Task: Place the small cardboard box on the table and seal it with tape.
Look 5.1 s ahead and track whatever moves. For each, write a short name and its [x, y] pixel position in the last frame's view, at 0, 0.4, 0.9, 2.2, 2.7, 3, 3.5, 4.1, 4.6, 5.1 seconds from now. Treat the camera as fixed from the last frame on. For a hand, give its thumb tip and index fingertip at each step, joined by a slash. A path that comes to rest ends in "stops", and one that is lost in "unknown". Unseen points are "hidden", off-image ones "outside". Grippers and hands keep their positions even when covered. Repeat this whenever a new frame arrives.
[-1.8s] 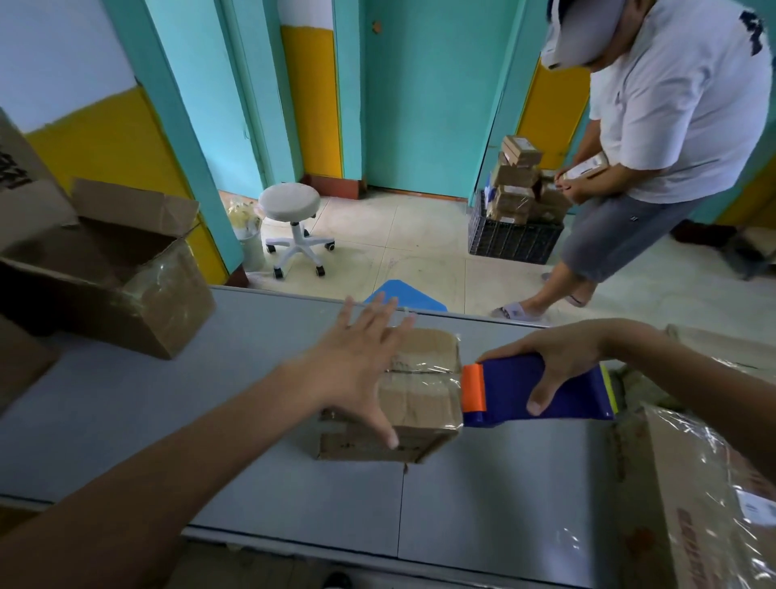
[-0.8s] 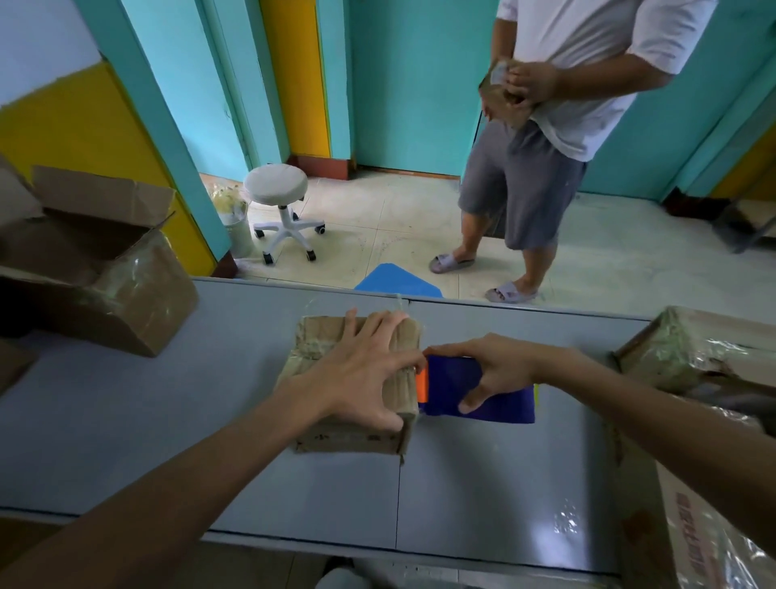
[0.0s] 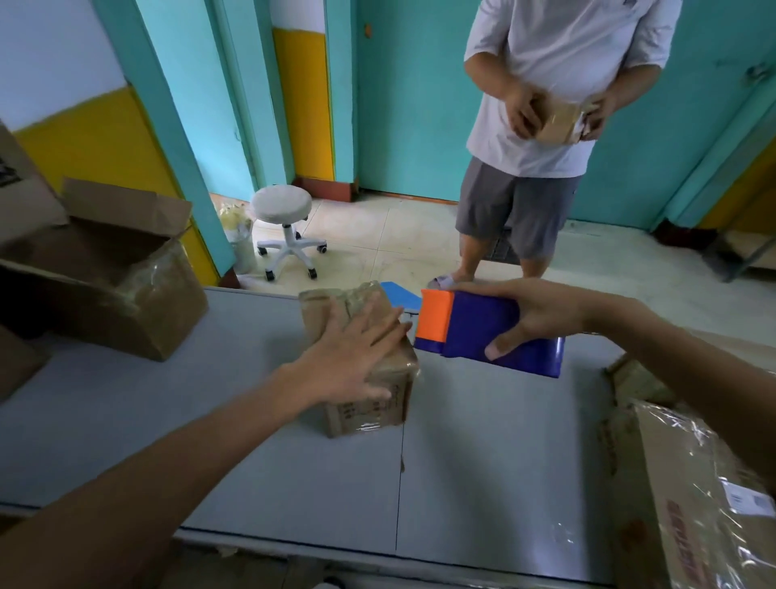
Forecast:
small cardboard box: [360, 358] [341, 370] [341, 370] [345, 356] [354, 348] stops
blue and orange tape dispenser: [489, 332] [442, 319] [401, 352] [460, 358] [475, 361] [476, 359] [495, 360] [464, 389] [454, 325] [439, 324]
left hand: [398, 395]/[408, 314] [363, 294]/[374, 302] [303, 352]/[305, 355] [364, 328]/[358, 294] [371, 343]/[371, 304] [369, 346]/[369, 307] [369, 345]/[371, 310] [373, 346]/[376, 307] [337, 359]/[332, 325] [351, 388]/[349, 347]
right hand: [478, 354]/[444, 288] [445, 348]/[402, 286] [413, 377]/[346, 327] [450, 382]/[398, 352] [482, 381]/[429, 341] [486, 379]/[429, 343] [494, 383]/[444, 345] [448, 405]/[414, 359] [438, 338]/[479, 279] [397, 376]/[460, 299]

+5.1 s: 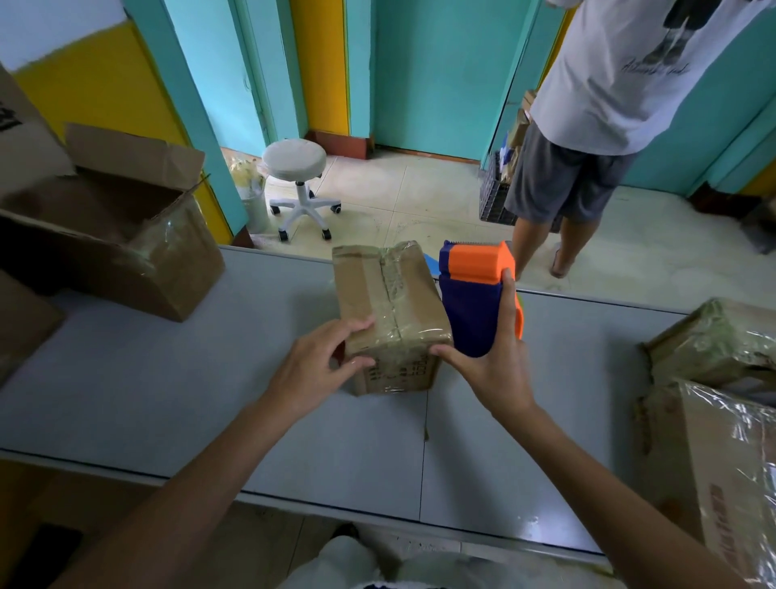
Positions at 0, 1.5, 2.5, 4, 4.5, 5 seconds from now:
small cardboard box: [390, 317] [390, 308] [380, 318] [397, 337] stops
blue and orange tape dispenser: [479, 295] [487, 288] [500, 327] [461, 383] [547, 392] [573, 349]
left hand: [381, 359]/[379, 316] [409, 325]/[372, 307] [353, 325]/[367, 278] [372, 343]/[380, 365] [309, 359]/[315, 379] [352, 344]/[359, 370]
right hand: [429, 349]/[504, 267] [444, 323]/[500, 267] [490, 354]/[499, 264] [477, 417]/[417, 331] [572, 439]/[491, 364] [590, 388]/[510, 335]

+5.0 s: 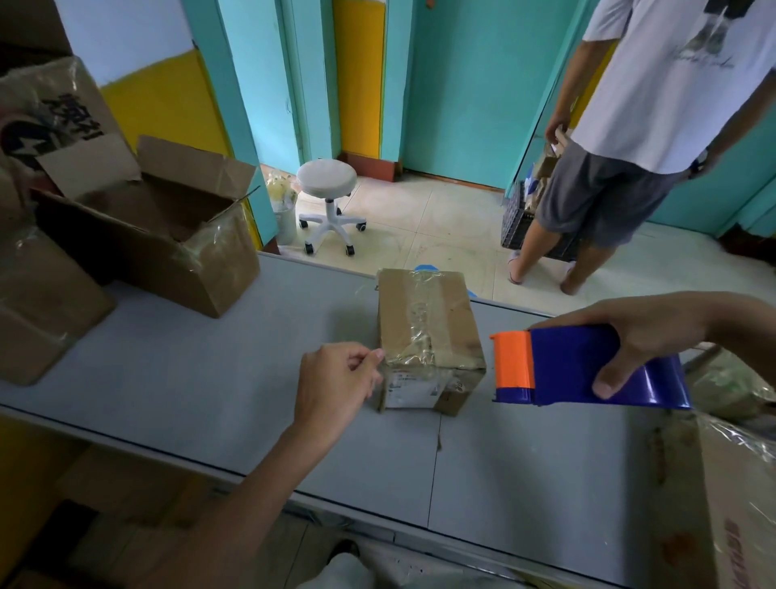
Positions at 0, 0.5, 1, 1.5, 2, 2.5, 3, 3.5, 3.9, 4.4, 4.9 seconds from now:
small cardboard box: [428, 340] [429, 337] [434, 336] [433, 336] [431, 342] [428, 347] [424, 339] [425, 335] [425, 335] [419, 329] [415, 323]
blue and orange tape dispenser: [588, 366] [566, 371] [612, 384] [550, 380] [548, 392] [543, 416] [566, 440] [588, 447] [590, 440] stops
left hand: [378, 347]/[383, 371] [418, 332]/[417, 289] [448, 356]/[460, 319] [450, 358]/[461, 319] [450, 361]/[462, 321] [446, 360]/[458, 322] [445, 352]/[454, 314] [449, 347]/[443, 284] [378, 328]/[390, 317] [397, 354]/[381, 334] [383, 346]/[384, 328]
right hand: [602, 402]/[528, 349] [572, 404]/[506, 354] [627, 419]/[559, 367] [541, 402]/[497, 361] [535, 402]/[500, 360] [538, 435]/[517, 406] [545, 446]/[526, 421] [571, 449]/[560, 418] [468, 372]/[460, 328] [439, 364]/[447, 338] [446, 345]/[436, 320]

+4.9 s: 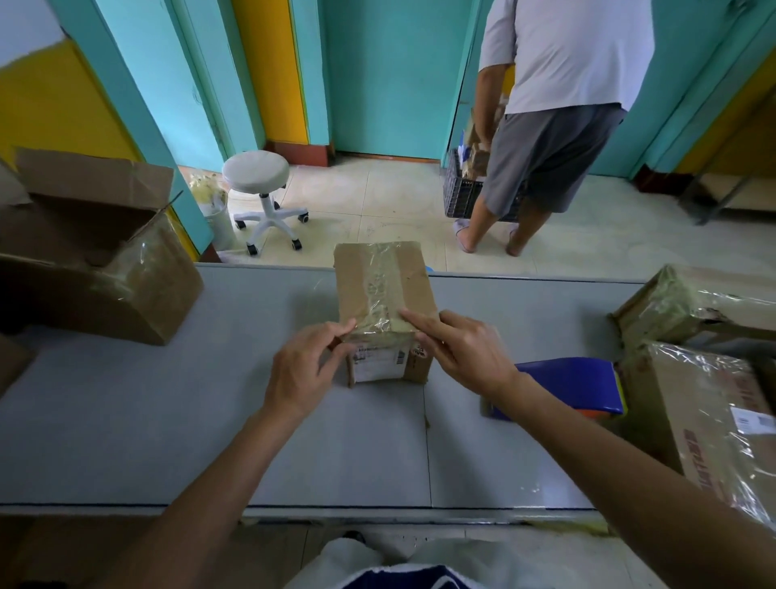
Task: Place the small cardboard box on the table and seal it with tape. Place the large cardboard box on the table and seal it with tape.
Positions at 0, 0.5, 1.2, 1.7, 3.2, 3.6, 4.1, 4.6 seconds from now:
small cardboard box: [384, 311] [387, 308] [597, 242] [608, 296] [590, 297] stops
large brown cardboard box: [92, 255] [92, 255] hidden hidden [78, 272] [254, 323] [299, 354] [307, 366]
left hand: [356, 340]/[353, 321] [385, 351]/[346, 289] [581, 290]/[546, 212] [627, 340]/[577, 271] [97, 262]/[56, 256] [183, 307]/[184, 328] [245, 356]/[202, 324] [246, 360]/[245, 315]
right hand: [420, 327]/[404, 304] [411, 257]/[435, 224] [625, 207]/[644, 176] [621, 259]/[621, 247] [178, 252]/[167, 240] [231, 293]/[227, 237] [332, 268]/[328, 209] [344, 300]/[344, 295]

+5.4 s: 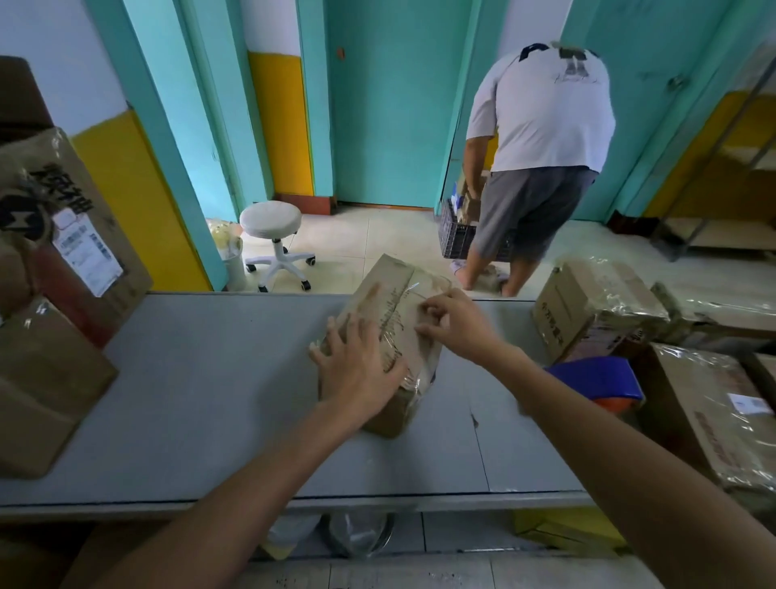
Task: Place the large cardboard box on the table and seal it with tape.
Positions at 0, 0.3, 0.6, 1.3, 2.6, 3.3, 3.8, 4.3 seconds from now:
blue and orange tape dispenser: [588, 385] [588, 385] [581, 392] [594, 403] [353, 233] [321, 236] [361, 247] [378, 260]
large brown cardboard box: [386, 344] [394, 344] [396, 345] [400, 345] [375, 353] [375, 353] [385, 363] [368, 374]
left hand: [407, 355]/[373, 306] [396, 359]/[388, 336] [396, 360]/[384, 338] [399, 360]/[385, 336] [368, 257]/[341, 236] [328, 262]/[331, 251] [326, 336]/[327, 283] [332, 336]/[326, 272]
right hand: [415, 326]/[421, 305] [544, 380]/[551, 346] [572, 400]/[572, 355] [570, 410]/[573, 379] [354, 254]/[357, 212] [336, 259]/[323, 230] [371, 266]/[353, 240] [388, 275]/[364, 251]

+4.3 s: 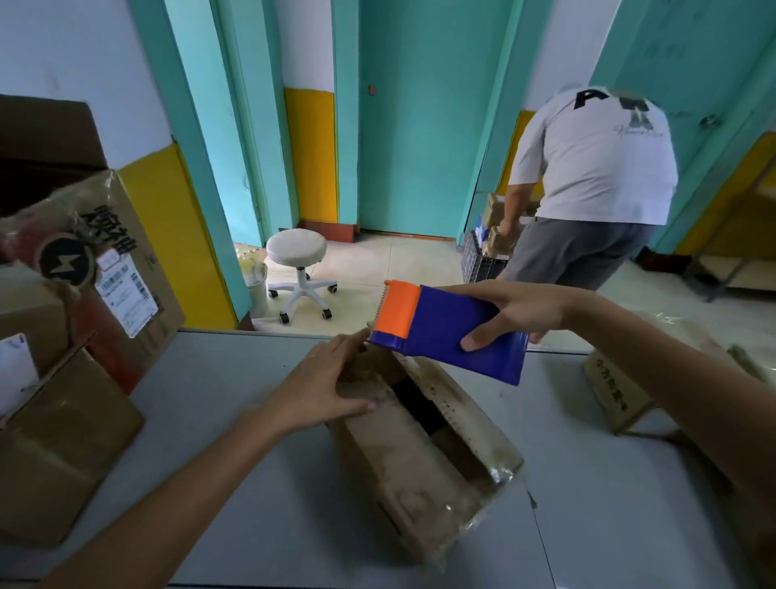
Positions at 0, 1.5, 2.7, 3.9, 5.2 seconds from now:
blue and orange tape dispenser: [450, 329] [422, 348] [518, 366] [477, 394] [658, 406]
large brown cardboard box: [418, 443] [438, 439] [438, 439] [438, 439] [441, 431]
left hand: [387, 405]/[378, 328] [343, 316]/[358, 324] [292, 346]/[299, 361] [339, 468]/[311, 492] [443, 480]/[414, 357]
right hand: [456, 343]/[430, 315] [443, 362]/[404, 325] [551, 383]/[496, 360] [471, 408]/[462, 396] [689, 425]/[621, 405]

